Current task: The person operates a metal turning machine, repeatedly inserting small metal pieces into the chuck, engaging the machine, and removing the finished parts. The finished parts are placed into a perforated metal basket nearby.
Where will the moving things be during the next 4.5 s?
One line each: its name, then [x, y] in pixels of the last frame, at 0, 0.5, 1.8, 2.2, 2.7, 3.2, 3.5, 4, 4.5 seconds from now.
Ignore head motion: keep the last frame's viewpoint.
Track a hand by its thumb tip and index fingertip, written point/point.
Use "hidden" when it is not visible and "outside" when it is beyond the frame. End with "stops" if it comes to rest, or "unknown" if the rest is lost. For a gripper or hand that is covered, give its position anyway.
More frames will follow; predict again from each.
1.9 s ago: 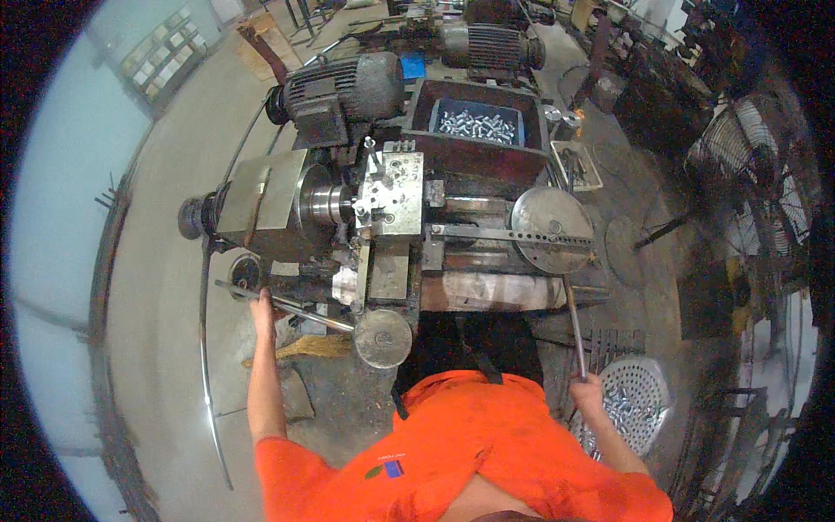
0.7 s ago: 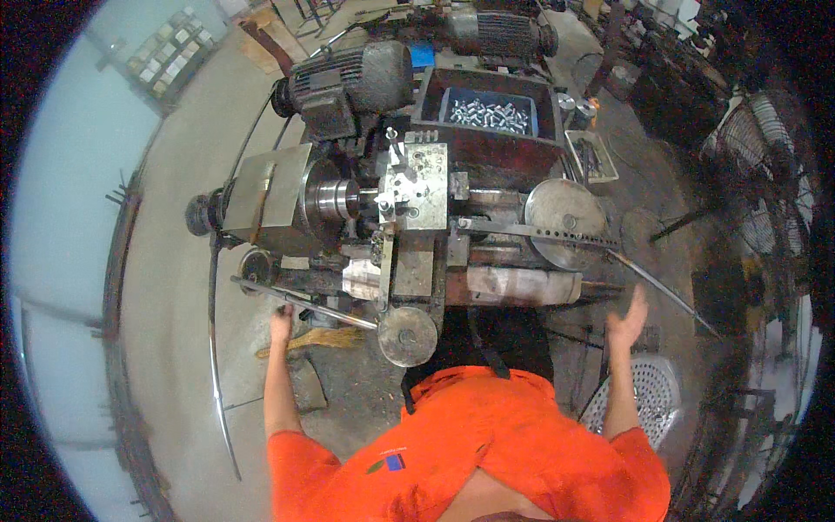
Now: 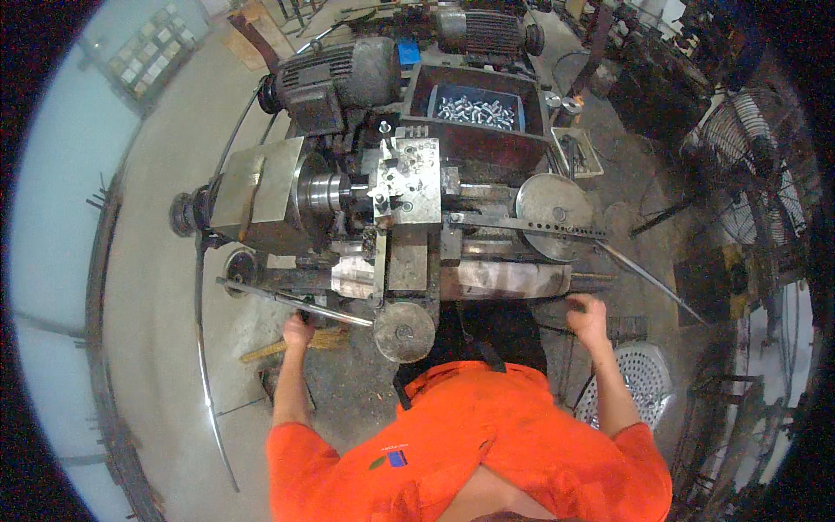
long curved steel chuck lever: [201, 346] [201, 346] [216, 310] [208, 320] [204, 304] [215, 293] [232, 379] [232, 379] [226, 359]
small shiny metal piece: [359, 191] [359, 191] [461, 200] [643, 326] hidden hidden hidden hidden hidden
small shiny metal piece: hidden hidden hidden hidden hidden [613, 336] [479, 301] [433, 294] [352, 199]
left hand: [314, 318]/[300, 318] [232, 338]/[229, 334] [232, 341]/[230, 342] [222, 336]/[226, 332] [222, 325]/[223, 322] [238, 318]/[223, 304] [428, 272]/[444, 286] [441, 286]/[433, 301] [235, 369]/[224, 370]
right hand: [572, 312]/[569, 297] [421, 216]/[409, 194] [475, 215]/[462, 195] [638, 338]/[641, 329] [617, 376]/[620, 375] [608, 344]/[605, 335] [502, 325]/[482, 309] [457, 321]/[446, 302] [376, 206]/[367, 198]

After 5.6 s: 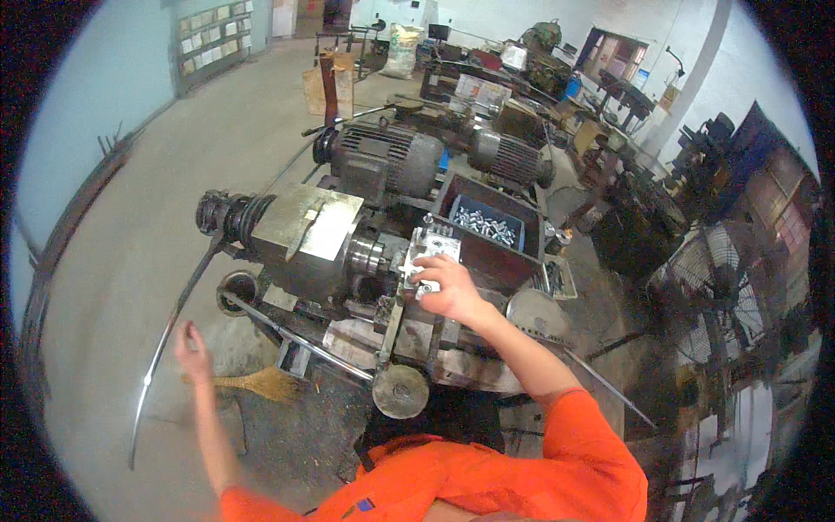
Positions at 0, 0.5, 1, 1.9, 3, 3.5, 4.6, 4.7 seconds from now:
straight steel feed lever on large disc: [611, 386] [615, 387] [577, 396] [558, 407] [605, 388] stops
long curved steel chuck lever: [163, 342] [163, 342] [163, 342] [163, 342] [163, 342] [173, 357] [198, 347] [199, 350]
steel tool block carriage: [434, 256] [434, 256] [423, 268] [412, 267] [430, 265] stops
small shiny metal piece: [397, 265] [397, 265] [397, 265] [397, 265] [397, 265] [397, 265] [381, 261] [411, 254]
left hand: [201, 329]/[193, 321] [271, 354]/[266, 349] [249, 317]/[257, 329] [260, 316]/[262, 329] [288, 366]/[275, 361] [200, 341]/[193, 331] [214, 391]/[201, 395] [213, 384]/[204, 381]
right hand: [427, 299]/[418, 282] [569, 365]/[571, 348] [579, 423]/[586, 418] [561, 435]/[564, 429] [534, 411]/[535, 398] [417, 284]/[409, 267] [382, 276]/[389, 268] [416, 261]/[422, 255]

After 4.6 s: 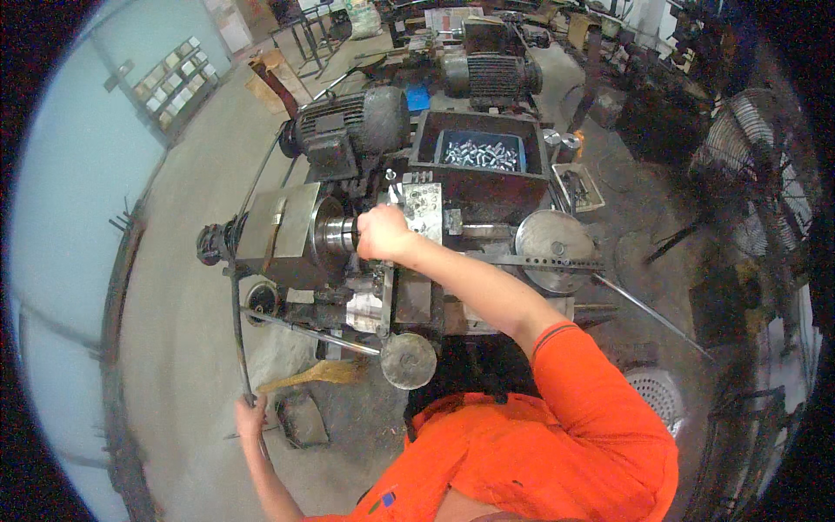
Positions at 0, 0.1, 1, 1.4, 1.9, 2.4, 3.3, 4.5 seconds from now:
long curved steel chuck lever: [241, 363] [242, 365] [234, 340] [231, 325] [234, 336] [241, 353] [241, 412] [250, 390]
small shiny metal piece: [359, 234] [384, 218] hidden hidden hidden hidden hidden hidden
small shiny metal piece: hidden hidden hidden hidden hidden hidden [448, 337] [358, 236]
left hand: [261, 397]/[252, 404] [258, 391]/[251, 391] [246, 357]/[250, 353] [252, 346]/[253, 344] [242, 353]/[240, 357] [255, 366]/[238, 359] [457, 327]/[450, 335] [266, 402]/[257, 408]
right hand: [366, 248]/[374, 236] [393, 222]/[400, 213] [654, 319]/[656, 305] [642, 410]/[642, 413] [607, 407]/[614, 407] [620, 393]/[628, 393] [467, 360]/[451, 343] [375, 242]/[372, 236]

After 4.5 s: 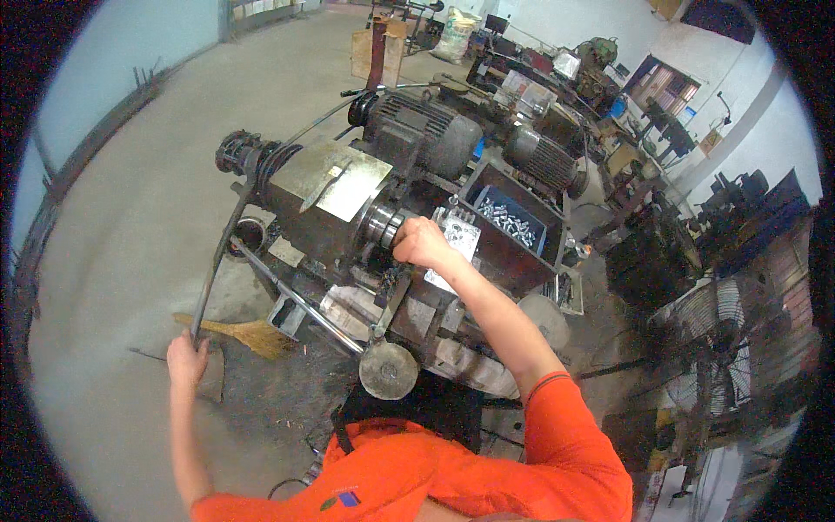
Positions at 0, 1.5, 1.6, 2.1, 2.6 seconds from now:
straight steel feed lever on large disc: hidden [581, 419] [574, 423] [507, 429] [524, 430]
short steel cross-slide lever: [296, 299] [296, 299] [296, 299] [284, 293] [278, 291]
long curved steel chuck lever: [198, 320] [166, 283] stops
steel tool block carriage: [454, 245] [454, 245] [446, 251] [406, 238] [400, 239]
small shiny metal piece: [399, 235] [419, 239] stops
left hand: [205, 340]/[191, 341] [259, 294]/[251, 287] [248, 273]/[245, 278] [265, 260]/[260, 264] [262, 260]/[260, 269]
right hand: [404, 248]/[401, 241] [585, 434]/[591, 430] [577, 440]/[585, 437] [491, 473]/[489, 467] [520, 470]/[521, 465]

